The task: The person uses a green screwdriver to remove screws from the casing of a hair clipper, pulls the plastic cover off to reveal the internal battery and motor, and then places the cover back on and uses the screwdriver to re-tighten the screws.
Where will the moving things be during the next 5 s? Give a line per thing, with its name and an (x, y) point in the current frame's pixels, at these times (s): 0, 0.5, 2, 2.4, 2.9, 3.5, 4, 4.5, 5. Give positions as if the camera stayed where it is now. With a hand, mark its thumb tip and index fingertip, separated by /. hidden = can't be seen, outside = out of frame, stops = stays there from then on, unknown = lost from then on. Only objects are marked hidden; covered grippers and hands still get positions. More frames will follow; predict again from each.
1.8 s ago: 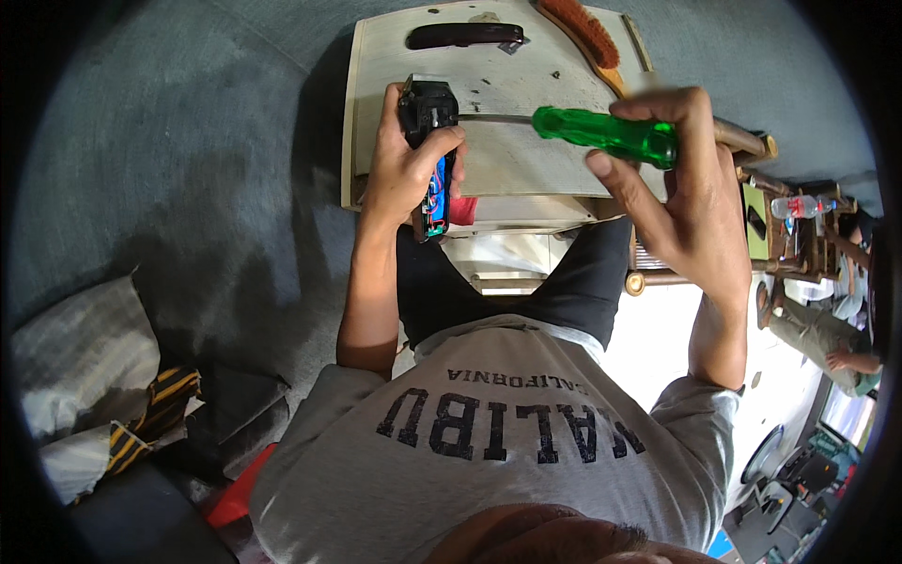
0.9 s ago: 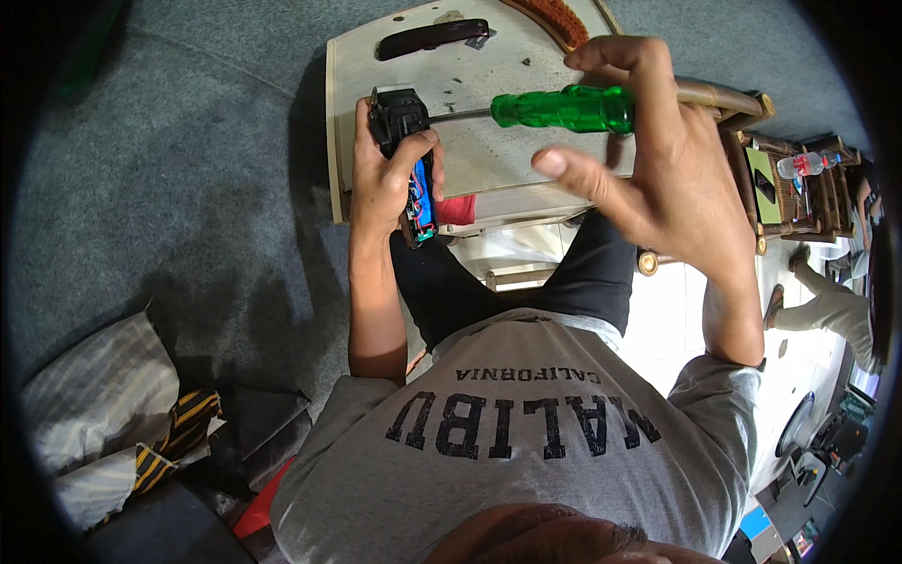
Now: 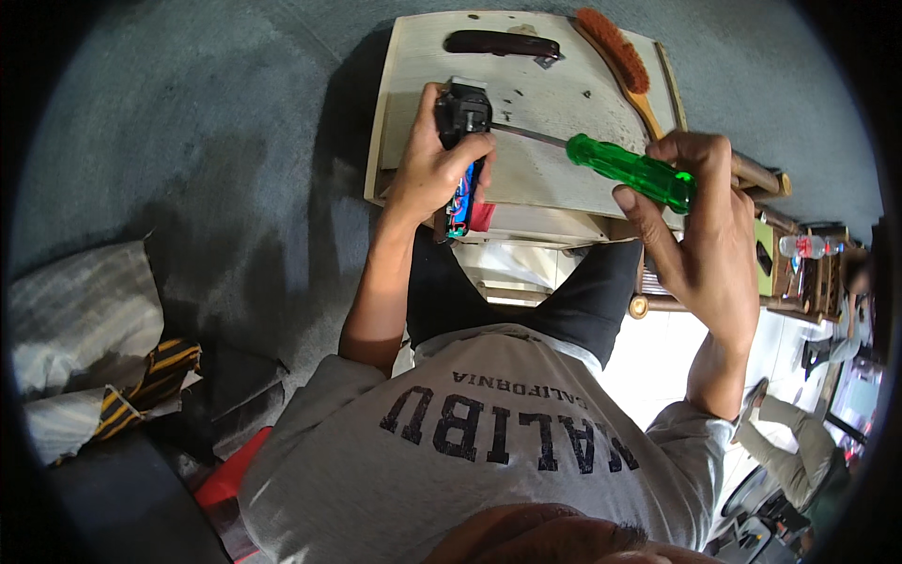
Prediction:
green-handled screwdriver: (596, 155) (602, 158) (645, 115) (547, 85) (532, 83) (497, 112) (502, 117) (516, 123) (525, 110)
left hand: (493, 137)/(468, 111) (497, 143)/(472, 113) (456, 110)/(456, 112) (454, 105)/(456, 113) (415, 102)/(472, 103) (422, 102)/(477, 114) (436, 100)/(460, 102) (435, 95)/(468, 101) (455, 102)/(486, 102)
right hand: (614, 188)/(663, 159) (611, 189)/(665, 177) (623, 138)/(622, 123) (539, 96)/(543, 82) (521, 92)/(531, 79) (458, 118)/(467, 97) (461, 120)/(476, 106) (473, 120)/(478, 114) (479, 126)/(495, 116)

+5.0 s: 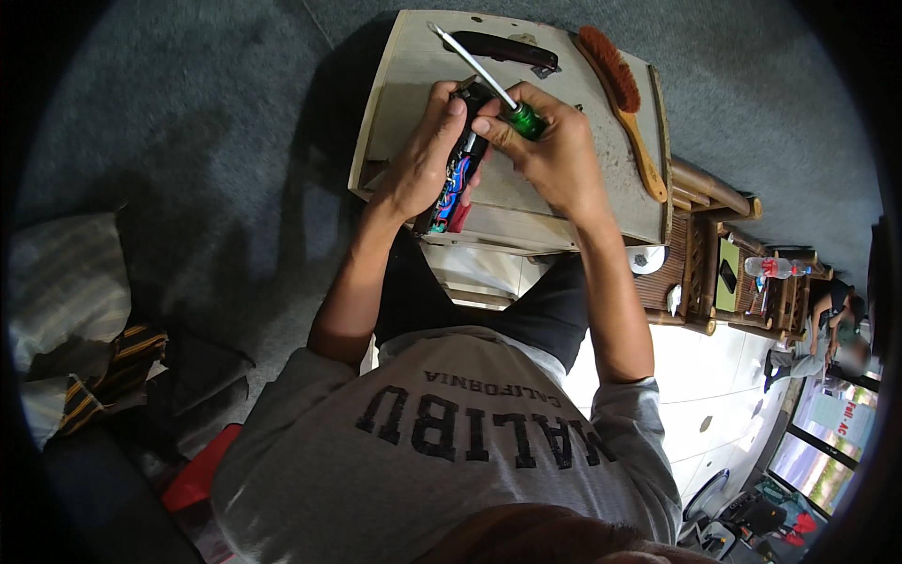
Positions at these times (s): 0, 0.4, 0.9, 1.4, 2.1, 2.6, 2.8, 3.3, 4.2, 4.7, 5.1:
green-handled screwdriver: (521, 116) (495, 128) (501, 125) (500, 122) (581, 178) (570, 174) (569, 172) (583, 156) (592, 149) (601, 133) (598, 121)
left hand: (455, 99)/(483, 104) (448, 113)/(466, 104) (453, 131)/(462, 107) (452, 129)/(464, 108) (455, 126)/(463, 110) (454, 126)/(466, 110) (454, 126)/(465, 110) (463, 129)/(469, 111) (465, 128)/(471, 113) (468, 128)/(467, 104) (462, 128)/(468, 113)
right hand: (475, 126)/(490, 118) (476, 137)/(481, 112) (477, 133)/(480, 121) (476, 128)/(481, 114) (599, 198)/(594, 174) (586, 191)/(579, 168) (585, 190)/(579, 167) (608, 176)/(606, 141) (595, 174)/(614, 131) (619, 160)/(629, 112) (614, 132)/(635, 104)

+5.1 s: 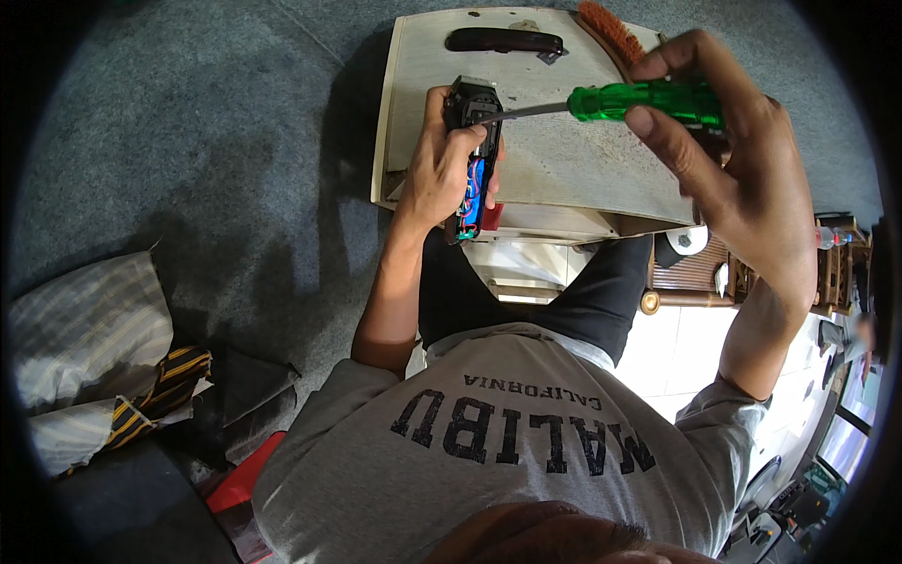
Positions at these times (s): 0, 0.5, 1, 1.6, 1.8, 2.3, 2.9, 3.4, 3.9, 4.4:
green-handled screwdriver: (602, 103) (603, 114) (601, 121) (598, 127) (599, 118) (596, 130) (596, 142) (594, 149) stops
left hand: (474, 128)/(479, 112) (471, 126)/(478, 110) (472, 126)/(477, 110) (477, 126)/(477, 106) (490, 125)/(476, 102) (495, 126)/(478, 103) stops
right hand: (619, 113)/(640, 78) (643, 119)/(665, 111) (621, 152)/(654, 99) (621, 156)/(658, 89) (624, 151)/(663, 98) (615, 178)/(662, 107) (612, 180)/(665, 124) (596, 206)/(660, 135) (602, 205)/(664, 140) (602, 214)/(663, 150)

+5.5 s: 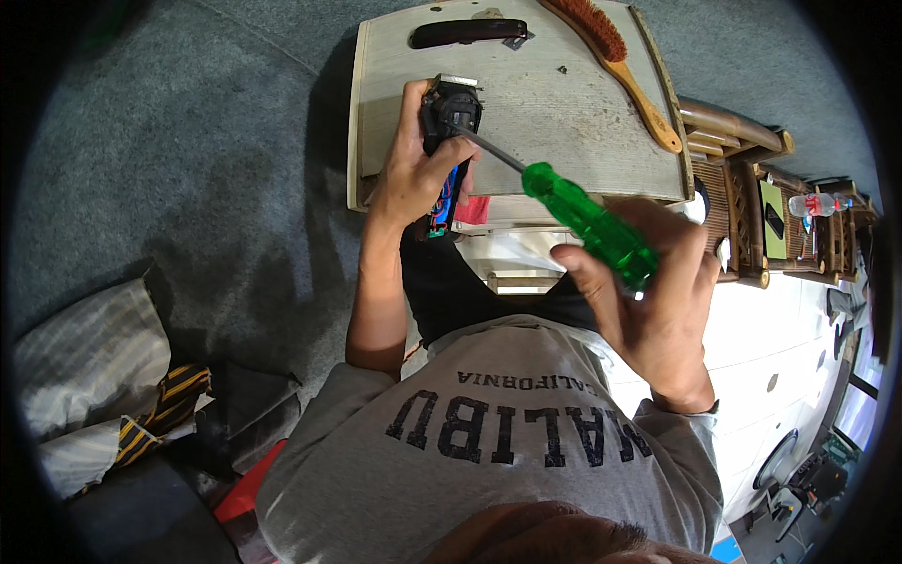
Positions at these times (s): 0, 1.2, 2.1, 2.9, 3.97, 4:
black hair clipper with exposed blue battery: (445, 157) (432, 148) (425, 151) (389, 161) stops
green-handled screwdriver: (552, 192) (543, 156) (489, 180) (513, 209) stops
left hand: (473, 136)/(456, 97) (391, 97)/(450, 106) (376, 92)/(440, 108) (297, 129)/(415, 110) (302, 137)/(421, 119) (301, 136)/(419, 118)
right hand: (546, 266)/(614, 211) (516, 193)/(513, 182) (455, 211)/(458, 219) (458, 241)/(442, 222) (463, 237)/(458, 229) (462, 238)/(458, 230)

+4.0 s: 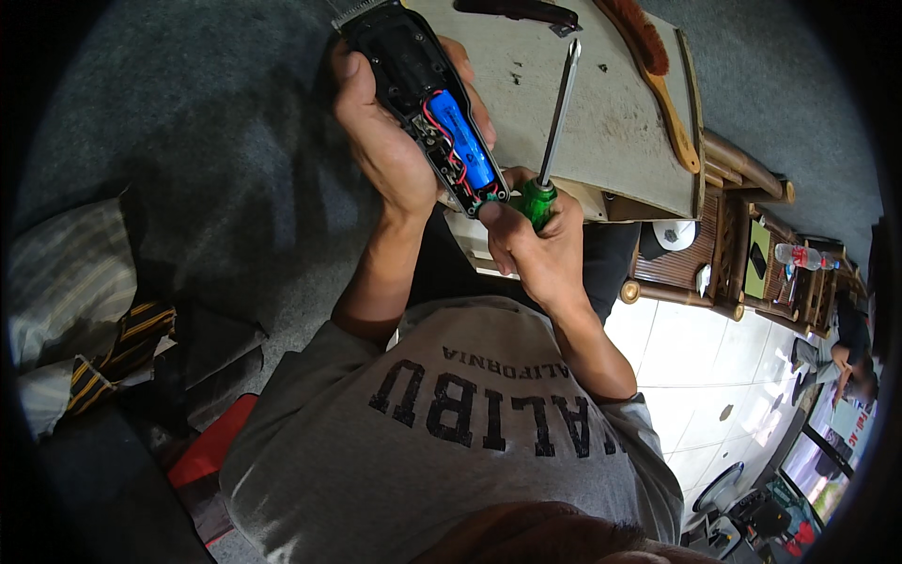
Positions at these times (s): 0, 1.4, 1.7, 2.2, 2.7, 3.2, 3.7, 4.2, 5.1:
black hair clipper with exposed blue battery: (427, 109) (437, 114) (437, 115) (436, 116) (440, 116) (445, 118) (446, 117) (446, 117) (454, 118)
green-handled screwdriver: (538, 192) (544, 64) (544, 62) (534, 60) (550, 55) (514, 97) (515, 89) (511, 92) (601, 126)
small dark screw: (517, 63) hidden hidden hidden (502, 52) (465, 94) (462, 87) (459, 89) hidden
left hand: (337, 62)/(465, 74) (443, 69)/(437, 58) (423, 67)/(443, 67) (400, 62)/(459, 84) (429, 78)/(435, 55) (441, 93)/(433, 55) (440, 92)/(431, 51) (439, 92)/(433, 54) (479, 103)/(445, 50)
right hand: (476, 206)/(471, 198) (531, 71)/(541, 57) (526, 65)/(534, 55) (521, 66)/(523, 54) (504, 60)/(512, 58) (471, 97)/(484, 84) (471, 91)/(478, 80) (466, 92)/(478, 84) (611, 148)/(595, 106)

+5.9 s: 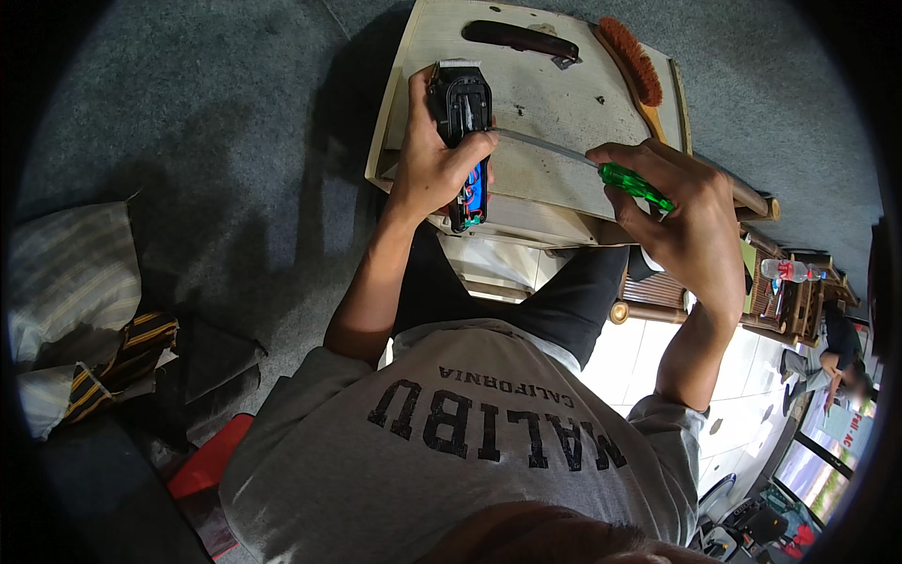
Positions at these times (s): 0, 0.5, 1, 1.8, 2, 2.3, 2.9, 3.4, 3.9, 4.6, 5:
green-handled screwdriver: (600, 169) (597, 171) (603, 149) (618, 129) (609, 142) (612, 154) (614, 176) (617, 167) (619, 169) (610, 171) (612, 179)
right hand: (620, 191)/(600, 158) (622, 193)/(601, 159) (623, 146)/(612, 119) (618, 177)/(644, 131) (621, 188)/(643, 142) (608, 193)/(644, 134) (602, 215)/(658, 151) (624, 199)/(667, 156) (617, 201)/(668, 150) (610, 214)/(659, 164) (611, 215)/(664, 171)

